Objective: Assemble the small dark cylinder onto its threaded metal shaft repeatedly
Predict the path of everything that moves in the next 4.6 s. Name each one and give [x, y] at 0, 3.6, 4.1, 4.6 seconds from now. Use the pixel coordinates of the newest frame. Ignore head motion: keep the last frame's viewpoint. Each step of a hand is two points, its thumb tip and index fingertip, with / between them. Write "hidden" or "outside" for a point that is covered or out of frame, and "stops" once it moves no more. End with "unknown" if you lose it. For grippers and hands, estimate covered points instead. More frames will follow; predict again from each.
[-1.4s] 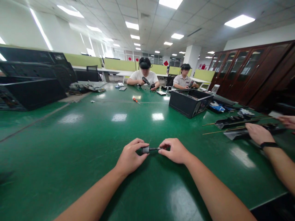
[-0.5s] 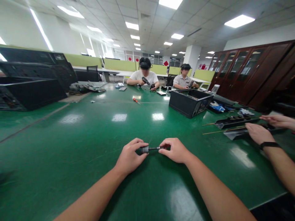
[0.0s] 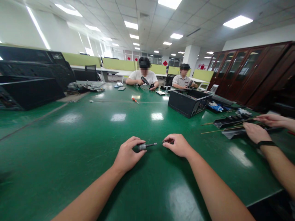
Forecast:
threaded metal shaft with round base: [143, 147] outside [60, 175] [94, 150]
right hand: [163, 144]/[163, 143] [160, 156]/[152, 152] [160, 158]/[152, 152] [162, 145]/[158, 142]

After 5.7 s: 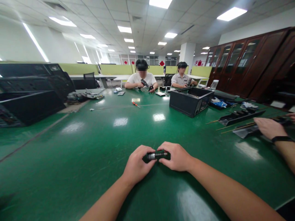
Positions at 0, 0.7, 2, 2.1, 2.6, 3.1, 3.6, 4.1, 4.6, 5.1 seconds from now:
left hand: [154, 158]/[155, 153] [158, 163]/[159, 156] [158, 162]/[160, 155] [158, 162]/[159, 155] [157, 162]/[159, 155] [157, 162]/[159, 155] [156, 160]/[158, 154] [156, 160]/[157, 154] [154, 159]/[156, 152] [154, 159]/[155, 151]
right hand: [161, 161]/[157, 153] [162, 163]/[160, 160] [161, 161]/[163, 162] [161, 162]/[163, 162] [161, 162]/[163, 162] [162, 161]/[162, 161] [160, 160]/[161, 159] [161, 160]/[161, 159] [163, 157]/[163, 158] [163, 157]/[164, 158]

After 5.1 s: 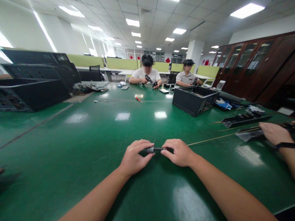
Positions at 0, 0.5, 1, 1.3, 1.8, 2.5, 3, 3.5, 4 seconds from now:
threaded metal shaft with round base: [150, 150] [150, 149] [150, 149] [149, 148] [149, 148] [148, 146] [123, 138] hidden hidden
small dark cylinder: [168, 149] [169, 149] [170, 148] [170, 148] [170, 148] [171, 145] [175, 139] [174, 141] hidden
left hand: [153, 153]/[154, 146] [152, 152]/[154, 145] [152, 151]/[154, 145] [152, 151]/[153, 145] [152, 151]/[153, 144] [151, 149]/[151, 142] [130, 142]/[127, 137] unknown
right hand: [162, 152]/[162, 153] [163, 151]/[163, 152] [164, 152]/[164, 152] [164, 151]/[164, 151] [164, 150]/[164, 151] [166, 148]/[167, 149] [169, 140]/[169, 141] [168, 143]/[168, 144] [161, 161]/[156, 165]

